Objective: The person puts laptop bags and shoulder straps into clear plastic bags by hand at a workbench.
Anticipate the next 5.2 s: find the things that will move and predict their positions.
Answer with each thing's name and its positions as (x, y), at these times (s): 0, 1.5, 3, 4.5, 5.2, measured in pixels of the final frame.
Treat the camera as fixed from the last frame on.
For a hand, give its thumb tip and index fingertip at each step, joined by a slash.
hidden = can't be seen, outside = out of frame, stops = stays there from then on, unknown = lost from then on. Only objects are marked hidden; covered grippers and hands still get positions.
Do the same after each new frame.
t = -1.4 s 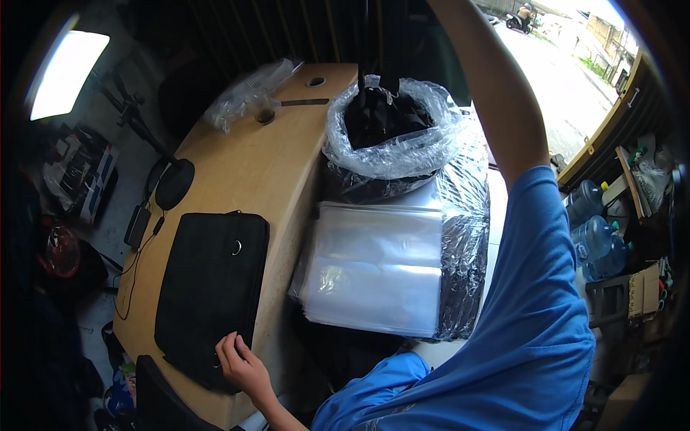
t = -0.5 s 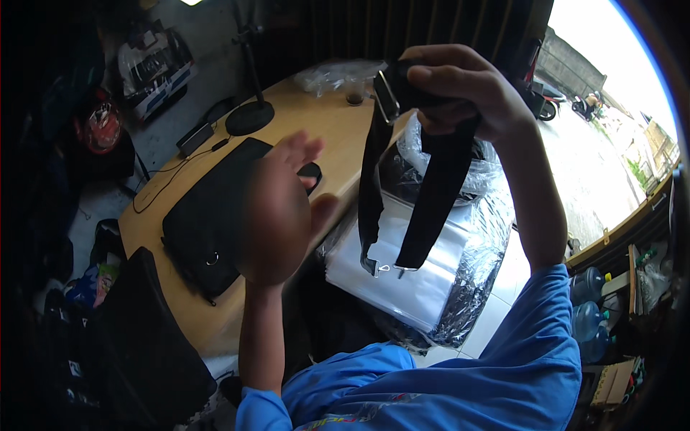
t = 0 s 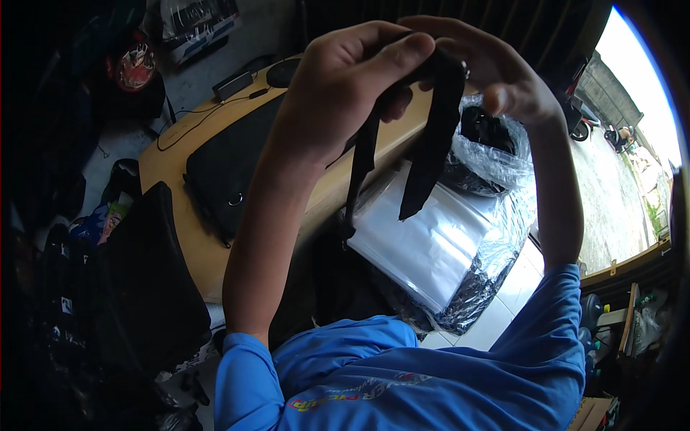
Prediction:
black shoulder strap with metal clips: (437, 73) (363, 66) (407, 109) (307, 73) (358, 87)
left hand: (427, 45)/(432, 48) (373, 76)/(337, 29) (379, 105)/(380, 71) (249, 70)/(276, 30) (380, 27)/(364, 10)
right hand: (490, 106)/(415, 36) (378, 14)/outside outside (418, 157)/(417, 150) (327, 134)/(323, 94)

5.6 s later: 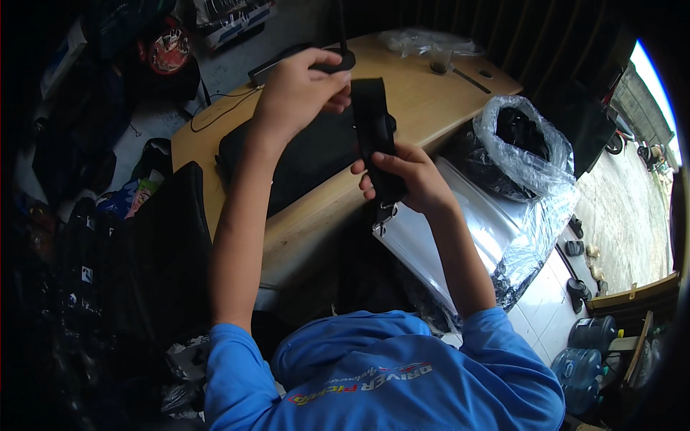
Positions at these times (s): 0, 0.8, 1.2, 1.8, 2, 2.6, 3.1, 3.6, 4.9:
black shoulder strap with metal clips: (374, 131) (355, 172) hidden hidden hidden hidden hidden hidden hidden
black laptop bag: (302, 159) (315, 128) (321, 137) (316, 145) (336, 133) (314, 149) (315, 146) (315, 163) (317, 139)
left hand: (348, 73)/(341, 60) (306, 135)/(304, 132) (307, 113)/(304, 107) (305, 110)/(301, 106) (317, 113)/(315, 108) (326, 135)/(323, 127) (311, 203)/(311, 192) (359, 105)/(365, 101) (401, 128)/(391, 116)
right hand: (382, 150)/(363, 143) (365, 171)/(350, 172) (301, 117)/(293, 115) (294, 144)/(306, 144) (280, 135)/(284, 135) (296, 217)/(303, 223) (416, 117)/(417, 104) (379, 123)/(372, 118) (374, 163)/(380, 161)

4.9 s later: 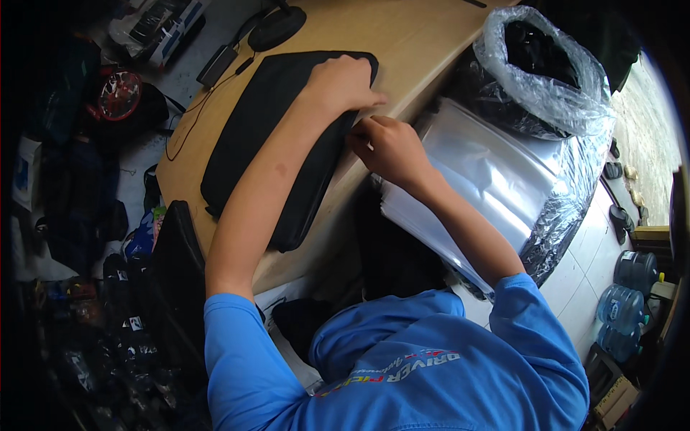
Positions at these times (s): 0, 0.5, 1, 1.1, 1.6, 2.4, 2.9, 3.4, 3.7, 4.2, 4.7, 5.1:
black laptop bag: (275, 135) (277, 131) (280, 112) (278, 111) (283, 128) stops
clear plastic bag: (474, 189) (474, 189) (474, 189) (474, 189) (474, 189) (474, 195) (472, 193) (473, 196) (468, 197) (453, 203) (447, 216) (423, 250)
left hand: (377, 81)/(360, 69) (362, 67)/(348, 69) (361, 69)/(351, 62) (357, 70)/(346, 64) (407, 186)/(406, 174) (408, 194)/(416, 178) (444, 190)/(436, 180) (439, 192)/(450, 187) (442, 212)/(439, 190) (448, 239)/(462, 226) (455, 229)/(468, 218) (451, 228)/(466, 211)
right hand: (353, 140)/(359, 134) (320, 238)/(327, 235) (292, 244)/(295, 234) (292, 249)/(295, 236) (442, 243)/(451, 212) (463, 210)/(464, 207) (462, 205)/(467, 204) (445, 232)/(460, 192) (475, 221)/(466, 200) (486, 221)/(473, 197) (475, 259)/(463, 233) (415, 320)/(399, 299)

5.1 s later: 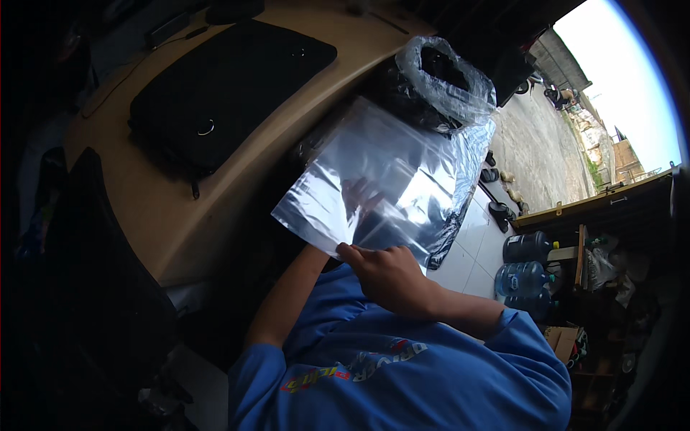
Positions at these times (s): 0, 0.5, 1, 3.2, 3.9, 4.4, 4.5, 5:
clear plastic bag: (372, 185) (383, 190) (390, 175) hidden hidden hidden hidden (513, 122)
clear plastic bag: hidden hidden hidden (390, 170) (390, 156) (387, 163) (389, 163) (400, 158)
left hand: (365, 204)/(379, 186) (306, 230)/(312, 228) (307, 198)/(316, 184) (345, 132)/(345, 126) (403, 164)/(394, 139) (395, 160)/(392, 138) (397, 163)/(392, 142) (370, 88)/(374, 97)
right hand: (366, 266)/(347, 247) (326, 237)/(333, 230) (350, 201)/(343, 206) unknown

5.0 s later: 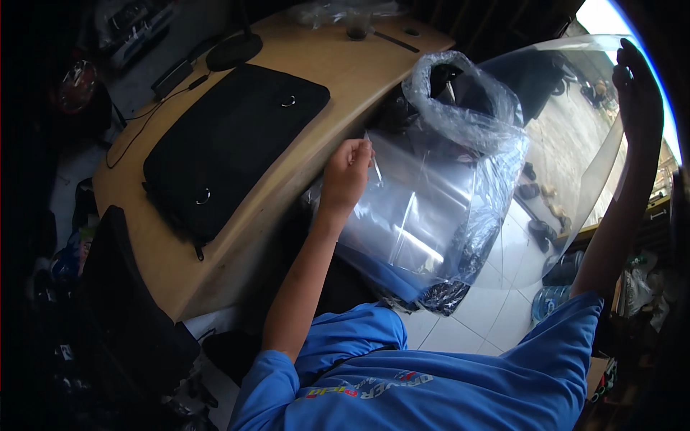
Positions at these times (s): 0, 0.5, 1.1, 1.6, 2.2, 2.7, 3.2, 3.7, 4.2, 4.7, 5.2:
black laptop bag: (230, 144) (230, 144) (230, 144) (230, 144) (239, 138) (293, 135) (426, 128) (310, 194) (330, 209) (305, 187) (294, 184)
clear plastic bag: (539, 151) (153, 187) (51, 210) (85, 167) (125, 132) (193, 182) (187, 194) (166, 193) (170, 189) (177, 184) (174, 180)

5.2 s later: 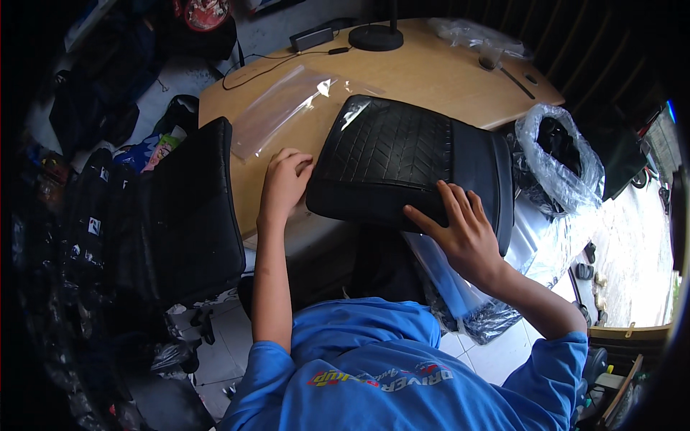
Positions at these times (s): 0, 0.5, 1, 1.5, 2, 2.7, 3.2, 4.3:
black laptop bag: (410, 167) (416, 159) (420, 155) (417, 157) (409, 162) (397, 154) (385, 156) (334, 60)
clear plastic bag: (296, 121) (297, 120) (297, 121) (297, 116) (295, 111) (316, 107) (310, 103) outside
left hand: (308, 161)/(306, 152) (314, 160)/(312, 148) (308, 160)/(308, 155) (309, 173)/(317, 149) (305, 167)/(301, 137) (307, 123)/(311, 122) (308, 130)/(309, 127) (201, 11)/outside
right hand: (437, 224)/(410, 203) (456, 211)/(419, 191) (446, 208)/(415, 186) (422, 205)/(398, 179) (395, 204)/(377, 176) (366, 190)/(354, 161) (394, 154)/(395, 128) outside

